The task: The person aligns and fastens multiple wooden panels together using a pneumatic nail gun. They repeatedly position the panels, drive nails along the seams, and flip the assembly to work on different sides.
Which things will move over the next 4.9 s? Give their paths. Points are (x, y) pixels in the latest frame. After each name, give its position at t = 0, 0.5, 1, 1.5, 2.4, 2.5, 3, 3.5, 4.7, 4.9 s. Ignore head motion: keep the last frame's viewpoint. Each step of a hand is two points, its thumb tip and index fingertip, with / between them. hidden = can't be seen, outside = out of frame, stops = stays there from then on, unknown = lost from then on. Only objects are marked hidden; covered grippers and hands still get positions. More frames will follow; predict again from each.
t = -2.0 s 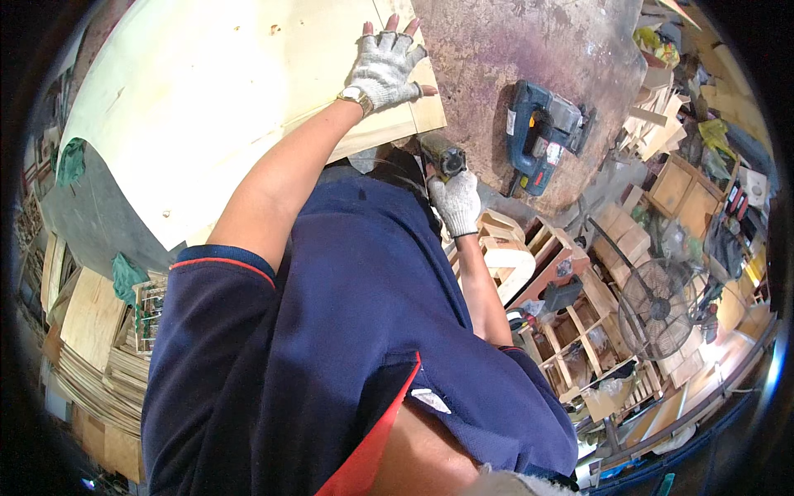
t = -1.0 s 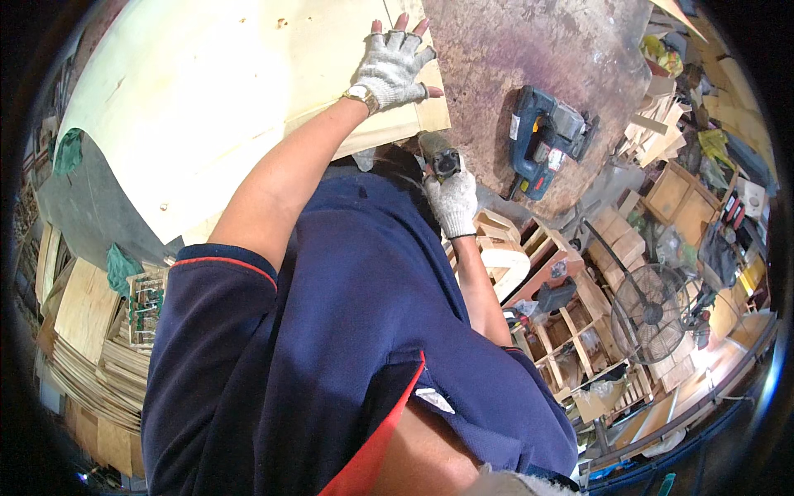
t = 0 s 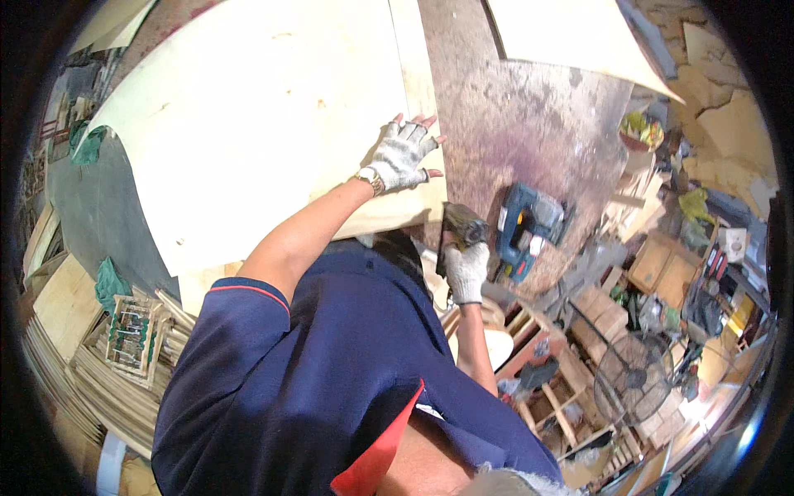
pneumatic nail gun: (462, 233) (496, 73) outside outside outside outside outside outside (437, 60) (440, 69)
left hand: (438, 175)/(440, 136) (418, 19)/(427, 3) (423, 14)/(417, 9) (427, 14)/(430, 7) (419, 19)/outside (399, 26)/outside (367, 43)/(339, 19) stops
right hand: (449, 234)/(458, 223) (484, 59)/(494, 60) outside outside outside outside outside outside (428, 56)/(431, 56) (427, 65)/(432, 59)

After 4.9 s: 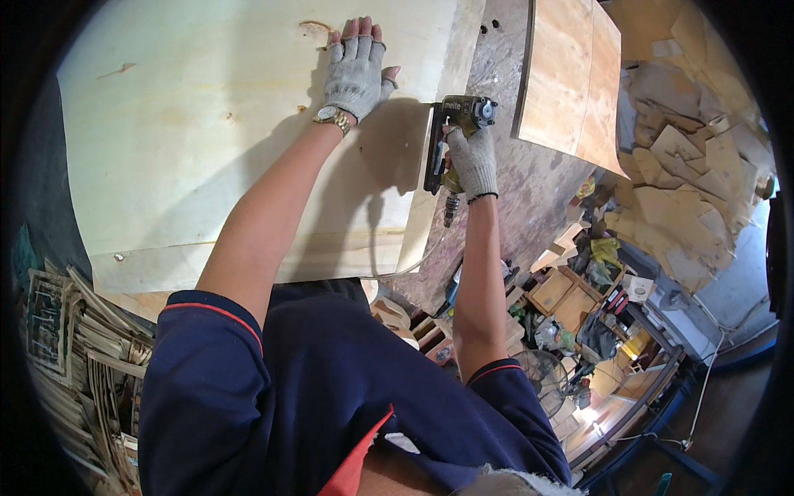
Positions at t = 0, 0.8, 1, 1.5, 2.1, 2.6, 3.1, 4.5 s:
pneumatic nail gun: (455, 135) (442, 173) (442, 180) (435, 202) (429, 232) (420, 255) (415, 251) (111, 354)
right hand: (446, 127)/(450, 120) (433, 170)/(437, 163) (431, 177)/(436, 170) (427, 204)/(434, 187) (417, 236)/(421, 224) (408, 260)/(414, 250) (403, 257)/(413, 243) (102, 298)/(99, 280)

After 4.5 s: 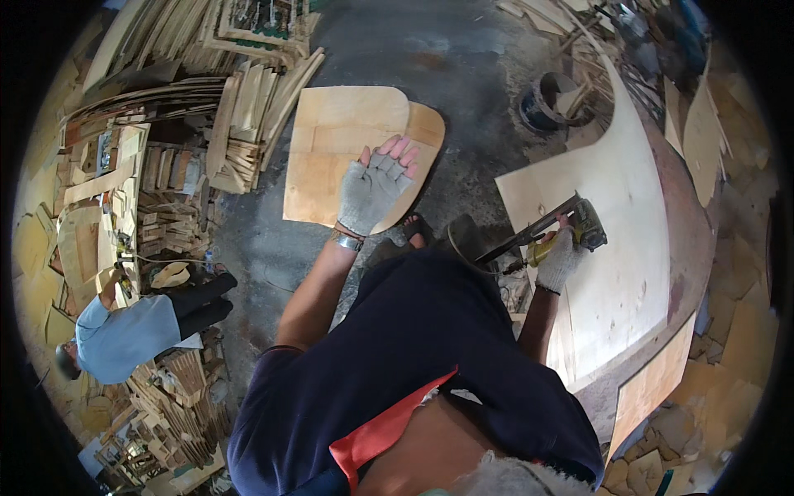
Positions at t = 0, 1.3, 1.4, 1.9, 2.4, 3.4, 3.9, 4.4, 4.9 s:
pneumatic nail gun: (558, 233) (597, 219) (599, 246) (566, 235) (599, 202) (603, 196) stops
tan curved template board: hidden (705, 123) (705, 123) (705, 123) (705, 123) (714, 132) (724, 157) (717, 159) (714, 163)
left hand: (364, 147)/(396, 137) (465, 4)/(467, 5) (499, 1)/(502, 4) (603, 65)/(603, 76) (642, 88)/(641, 94) (645, 134)/(641, 146) (648, 132)/(636, 131) (680, 115)/(680, 110) (678, 97)/(670, 94)
right hand: (564, 216)/(571, 212) (611, 196)/(605, 210) (613, 218)/(622, 241) (580, 223)/(598, 244) (621, 159)/(638, 186) (708, 113)/(713, 113) (751, 159)/(754, 165) (741, 167)/(742, 168) (742, 167)/(742, 170)

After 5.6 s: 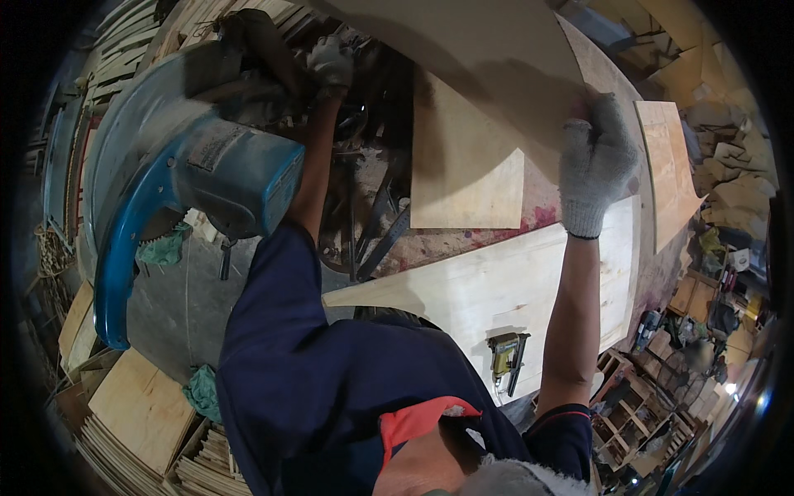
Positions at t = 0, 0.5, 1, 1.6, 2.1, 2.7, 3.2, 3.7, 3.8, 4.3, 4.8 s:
pneumatic nail gun: (506, 356) (506, 356) (510, 353) (517, 403) (481, 453) (486, 467) (513, 465) (565, 415) (574, 405) (611, 384) (639, 380)
tan curved template board: (478, 62) (419, 75) (443, 100) stops
strip of nails: hidden hidden (409, 290) (486, 362) (486, 440) (497, 463) hidden hidden hidden hidden hidden
left hand: (349, 47)/(341, 43) (363, 217)/(360, 201) (408, 287)/(413, 284) (478, 373)/(480, 362) (485, 441)/(491, 437) (497, 460)/(497, 456) (513, 457)/(523, 450) (585, 402)/(579, 396) (595, 388)/(589, 383) (621, 366)/(623, 360) (650, 372)/(651, 365)
right hand: (580, 113)/(577, 93) (388, 196)/(401, 174) (491, 346)/(514, 336) (510, 399)/(519, 388) (484, 448)/(481, 434) (480, 463)/(489, 455) (508, 459)/(514, 450) (568, 408)/(562, 401) (578, 397)/(571, 392) (592, 389)/(582, 382) (639, 359)/(624, 354)

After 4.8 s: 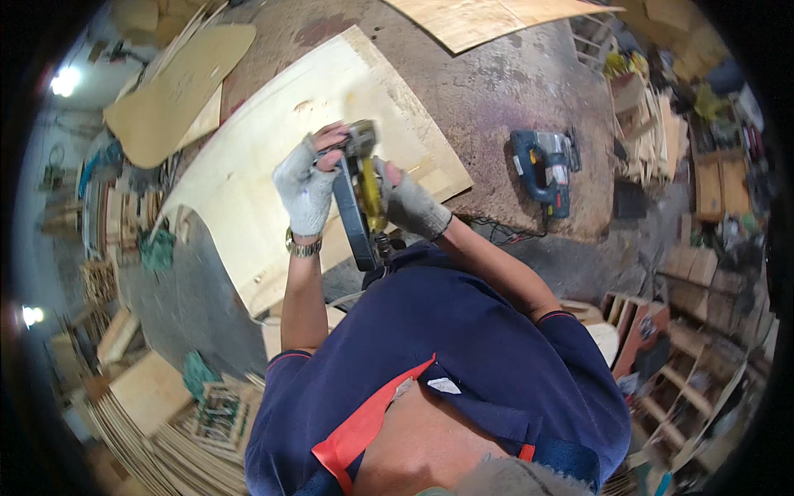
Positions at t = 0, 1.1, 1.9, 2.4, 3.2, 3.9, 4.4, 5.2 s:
pneumatic nail gun: (360, 188) (473, 194) (465, 191) (463, 190) (451, 159) (444, 148) (454, 156) (461, 176)
left hand: (346, 150)/(346, 138) (470, 167)/(453, 119) unknown
right hand: (383, 162)/(360, 173) (474, 204)/(483, 199) (472, 205)/(479, 193) (471, 204)/(476, 192) (455, 163)/(460, 152) (450, 153)/(452, 141) (460, 161)/(462, 150) (467, 185)/(469, 173)

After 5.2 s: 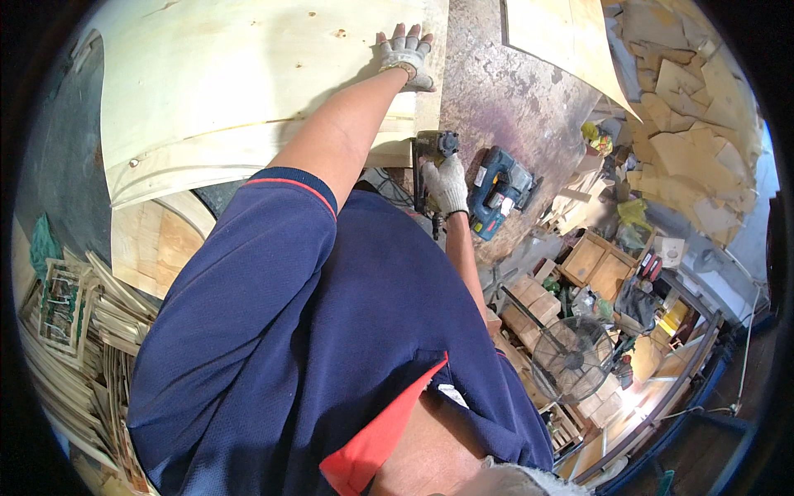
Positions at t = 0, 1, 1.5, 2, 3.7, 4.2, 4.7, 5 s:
pneumatic nail gun: (433, 156) (469, 163) (471, 123) (476, 130) stops
large pale plywood panel with curved cutout: (254, 74) (254, 74) (254, 74) (218, 77) hidden hidden outside outside
thin wood sliver: hidden hidden hidden hidden hidden (65, 210) (134, 177) (181, 168)
right hand: (425, 161)/(430, 148) (463, 152)/(462, 151) (480, 99)/(474, 105) (408, 141)/(424, 115) unknown

